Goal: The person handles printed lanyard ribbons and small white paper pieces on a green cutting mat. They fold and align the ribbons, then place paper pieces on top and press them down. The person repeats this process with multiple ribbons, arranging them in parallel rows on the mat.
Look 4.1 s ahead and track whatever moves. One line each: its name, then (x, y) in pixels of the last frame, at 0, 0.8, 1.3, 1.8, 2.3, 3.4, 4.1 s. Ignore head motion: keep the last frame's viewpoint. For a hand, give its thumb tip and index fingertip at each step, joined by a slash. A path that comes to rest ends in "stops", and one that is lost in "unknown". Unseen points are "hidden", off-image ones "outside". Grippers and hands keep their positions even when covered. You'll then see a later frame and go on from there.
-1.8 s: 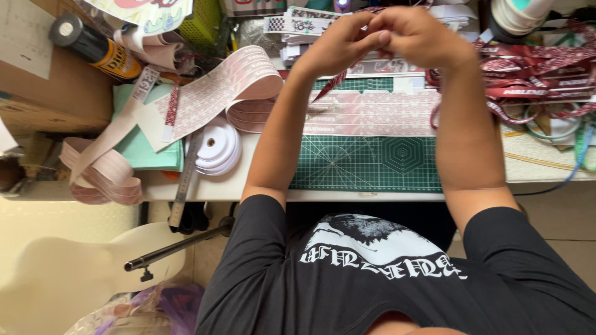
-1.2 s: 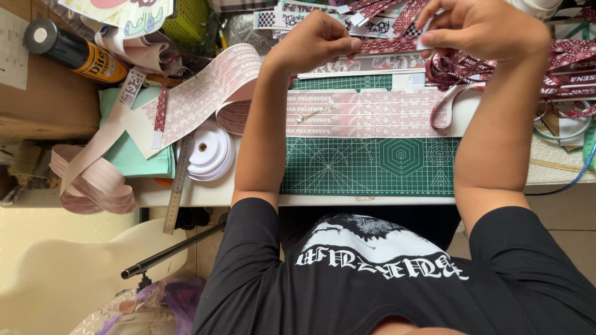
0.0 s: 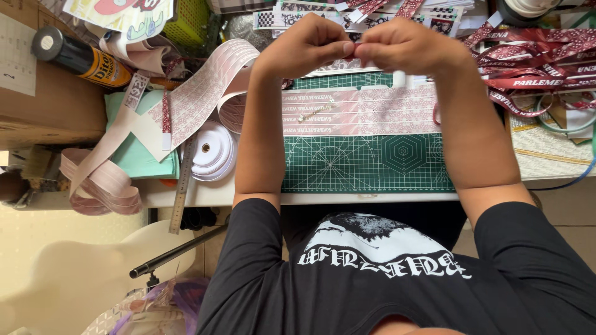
maroon printed lanyard ribbon: (354, 51) (394, 28) (369, 63) (367, 43) (388, 38) (372, 53) (390, 45)
left hand: (354, 49)/(347, 58) (327, 34)/(318, 49) (339, 41)/(336, 51) (342, 44)/(335, 56) (334, 39)/(325, 53) (345, 55)/(336, 69) (325, 47)/(317, 59)
right hand: (357, 52)/(359, 66) (488, 13)/(499, 31) (423, 44)/outside (392, 34)/(401, 49) (457, 25)/(461, 39) (400, 45)/(401, 55) (454, 36)/(454, 48)

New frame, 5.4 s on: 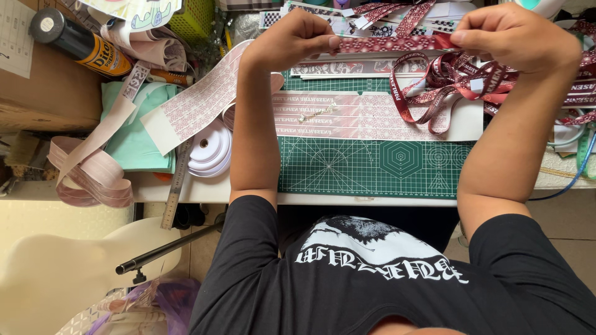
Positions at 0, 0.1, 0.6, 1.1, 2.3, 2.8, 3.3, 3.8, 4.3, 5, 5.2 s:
maroon printed lanyard ribbon: (396, 44) (397, 43) (399, 98) (385, 87) (374, 125) (347, 103) (383, 50) (394, 50) (367, 57) (385, 41) (398, 50)
left hand: (339, 41)/(331, 53) (333, 40)/(328, 50) (307, 37)/(327, 13) (373, 50)/(367, 53) (337, 49)/(329, 63) (364, 63)/(365, 73) (356, 52)/(343, 69) (343, 46)/(331, 66) (336, 39)/(324, 58) (340, 40)/(331, 59) (345, 44)/(337, 63)
right hand: (458, 38)/(459, 49) (464, 35)/(463, 49) (454, 48)/(461, 18) (378, 71)/(383, 27) (483, 40)/(481, 25) (421, 57)/(413, 18) (418, 43)/(418, 49) (461, 40)/(463, 53) (453, 58)/(457, 19) (433, 34)/(442, 51) (454, 45)/(459, 60)

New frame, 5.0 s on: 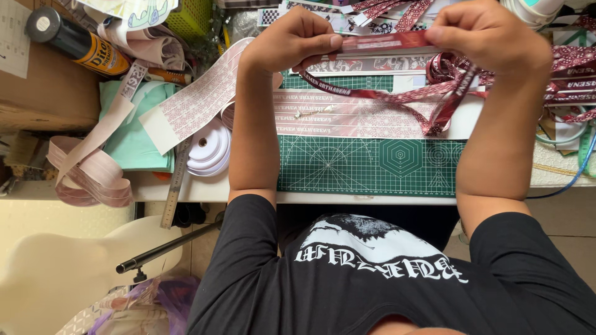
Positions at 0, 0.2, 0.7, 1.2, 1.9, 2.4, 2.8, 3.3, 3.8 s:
maroon printed lanyard ribbon: (384, 42) (397, 50) (404, 51) (358, 93) (363, 70) (407, 59) (395, 82) (399, 102) (403, 94)
left hand: (339, 41)/(329, 60) (344, 44)/(336, 63) (343, 58)/(328, 73) (358, 76)/(357, 85) (344, 66)/(338, 81) (336, 63)/(332, 74) (351, 69)/(343, 83) (352, 71)/(346, 83) (336, 60)/(331, 73)
right hand: (431, 35)/(441, 52) (452, 45)/(458, 60) (465, 40)/(470, 51) (360, 63)/(352, 68) (383, 65)/(386, 67) (436, 50)/(440, 55) (411, 62)/(406, 42) (375, 72)/(375, 79) (398, 66)/(397, 74)

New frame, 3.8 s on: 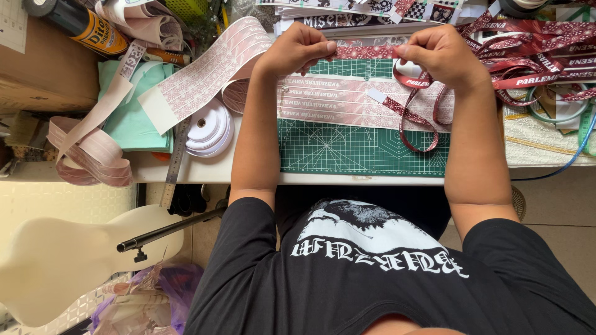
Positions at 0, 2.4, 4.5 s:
long pink printed paper strip: (240, 60) (240, 60) (377, 88)
left hand: (335, 45)/(330, 59) (387, 50)/(382, 35) (361, 50)/(366, 45)
right hand: (400, 52)/(399, 60) (495, 37)/(501, 39) (393, 64)/(405, 15)

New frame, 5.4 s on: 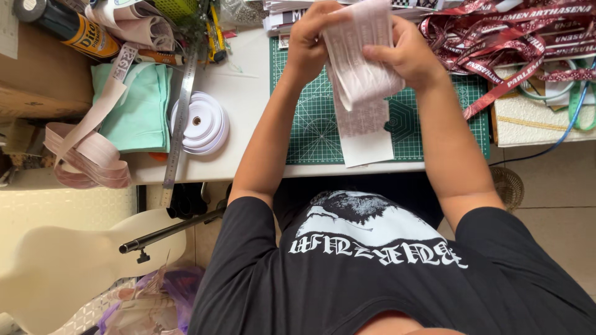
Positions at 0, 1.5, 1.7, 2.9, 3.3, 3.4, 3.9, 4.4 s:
long pink printed paper strip: (361, 65) (367, 55) (376, 36) (183, 57) (112, 46) (111, 42) (95, 26) (87, 13)
left hand: (336, 26)/(346, 12) (349, 55)/(362, 45) (338, 41)/(337, 3) (183, 65)/(169, 49) (100, 45)/(93, 42) (109, 40)/(105, 37) (106, 12)/(110, 6) (115, 4)/(102, 9)
right hand: (368, 45)/(362, 23) (376, 44)/(373, 18) (382, 37)/(389, 6) (211, 52)/(197, 33) unknown

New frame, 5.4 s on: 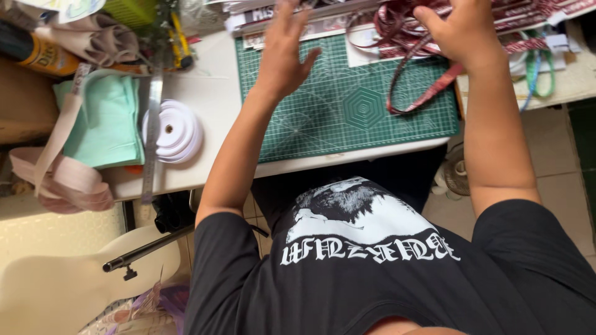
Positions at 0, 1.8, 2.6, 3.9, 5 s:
maroon printed lanyard ribbon: hidden (405, 45) (420, 44) (346, 55) (356, 38)
right hand: (422, 19)/(427, 2) (418, 61)/(413, 53) (428, 28)/(425, 33) (428, 39)/(442, 5) (412, 46)/(418, 33)

